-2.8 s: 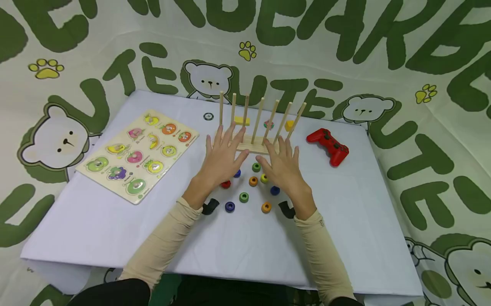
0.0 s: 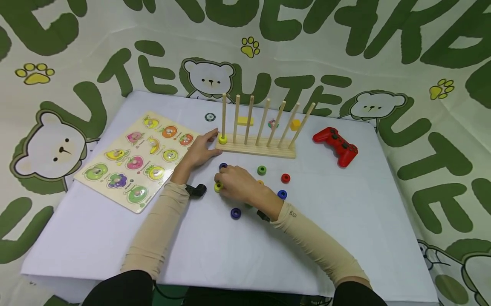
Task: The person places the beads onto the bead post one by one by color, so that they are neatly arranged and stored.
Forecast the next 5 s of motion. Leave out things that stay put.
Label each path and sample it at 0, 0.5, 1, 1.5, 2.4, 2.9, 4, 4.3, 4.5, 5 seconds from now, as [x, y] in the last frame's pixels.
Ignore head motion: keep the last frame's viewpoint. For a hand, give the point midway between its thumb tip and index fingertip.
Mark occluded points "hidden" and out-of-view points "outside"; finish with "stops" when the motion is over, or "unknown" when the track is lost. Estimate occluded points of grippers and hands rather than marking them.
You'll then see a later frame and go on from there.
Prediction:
yellow bead: [218, 186] [227, 127] [225, 93] [224, 96] [222, 136] stops
red bead: [285, 178] [285, 178] [285, 178] [285, 178] [285, 178] [285, 177] [239, 94] [236, 103] [233, 141] [233, 141]
right hand: [214, 189] [220, 129] [219, 91] [220, 92] [250, 114] [280, 178] [231, 95] [230, 99] [231, 96] [225, 183]

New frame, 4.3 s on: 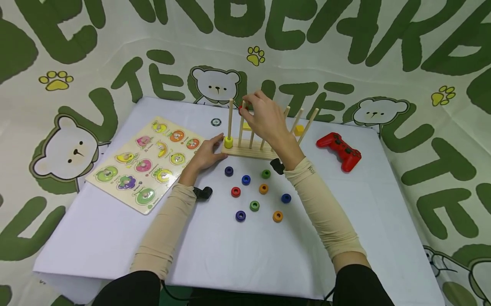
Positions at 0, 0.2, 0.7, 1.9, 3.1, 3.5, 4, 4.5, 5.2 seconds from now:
red bead: [242, 108] [239, 145] stops
red bead: [236, 192] [236, 192] [236, 192] [248, 106] [239, 141] stops
dark purple bead: [229, 171] [229, 171] [229, 171] [229, 171] [229, 171] [229, 171] [233, 157] [260, 103] [257, 104]
right hand: [237, 104] [239, 101] [231, 185] [242, 108] [230, 126] [222, 173] [226, 159] [254, 101] [251, 103]

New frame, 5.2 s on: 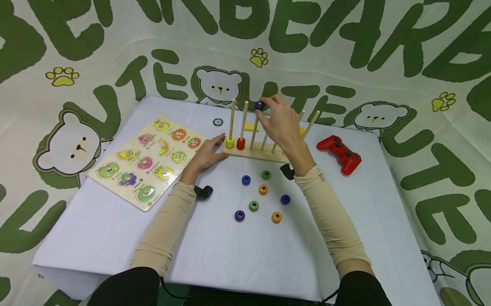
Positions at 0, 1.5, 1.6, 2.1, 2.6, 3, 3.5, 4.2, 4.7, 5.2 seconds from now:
dark purple bead: [259, 105] [252, 147] stops
dark purple bead: [239, 216] [239, 199] [242, 178] [262, 102] [260, 104] [253, 144] stops
green bead: [266, 174] [266, 174] [266, 174] [266, 174] [266, 174] [266, 174] [267, 174] [275, 121] [276, 107] [263, 149]
right hand: [254, 104] [233, 200] [236, 180] [258, 101] [255, 104] [260, 107] [260, 175] [269, 122] [271, 106] [268, 115]

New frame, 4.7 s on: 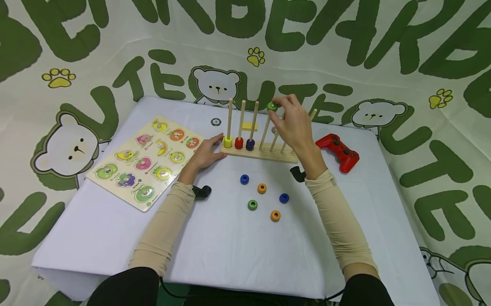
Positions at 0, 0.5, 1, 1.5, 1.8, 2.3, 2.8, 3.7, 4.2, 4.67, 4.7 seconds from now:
green bead: [272, 106] [261, 148] stops
green bead: [252, 205] [252, 205] [252, 203] [260, 173] [274, 124] [273, 105] [262, 144] stops
orange bead: [262, 188] [262, 188] [262, 188] [262, 188] [262, 188] [262, 188] [262, 188] [264, 183] [287, 114] [287, 106] [287, 106]
right hand: [267, 105] [265, 114] [246, 205] [253, 177] [268, 125] [268, 103] [267, 108] [258, 184] [284, 114] [283, 106] [283, 106]

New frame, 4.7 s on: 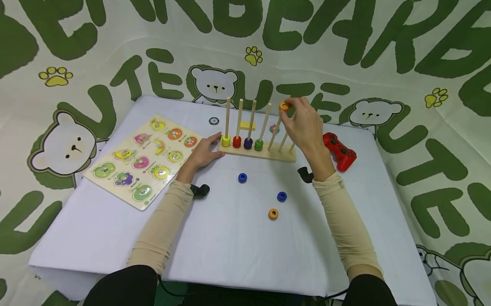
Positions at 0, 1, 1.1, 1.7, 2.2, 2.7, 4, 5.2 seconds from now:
orange bead: [285, 105] [269, 148] stops
orange bead: [273, 213] [273, 213] [274, 213] [289, 128] [285, 105] [274, 136] [270, 144] [270, 144]
blue bead: [282, 196] [282, 196] [282, 196] [282, 196] [282, 196] [282, 196] [292, 146] [279, 148]
right hand: [280, 105] [269, 215] [267, 219] [283, 129] [279, 105] [280, 108] [289, 147] [293, 109]

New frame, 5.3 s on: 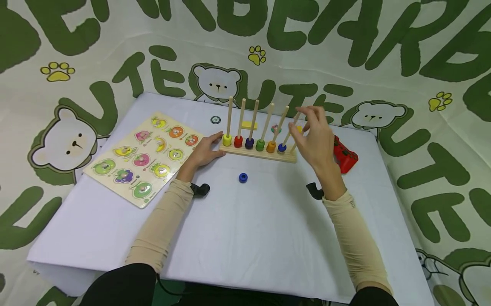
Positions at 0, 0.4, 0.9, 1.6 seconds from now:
blue bead: [243, 178] [243, 178] [263, 155] [301, 109]
right hand: [287, 118] [239, 179] [258, 155] [297, 107]

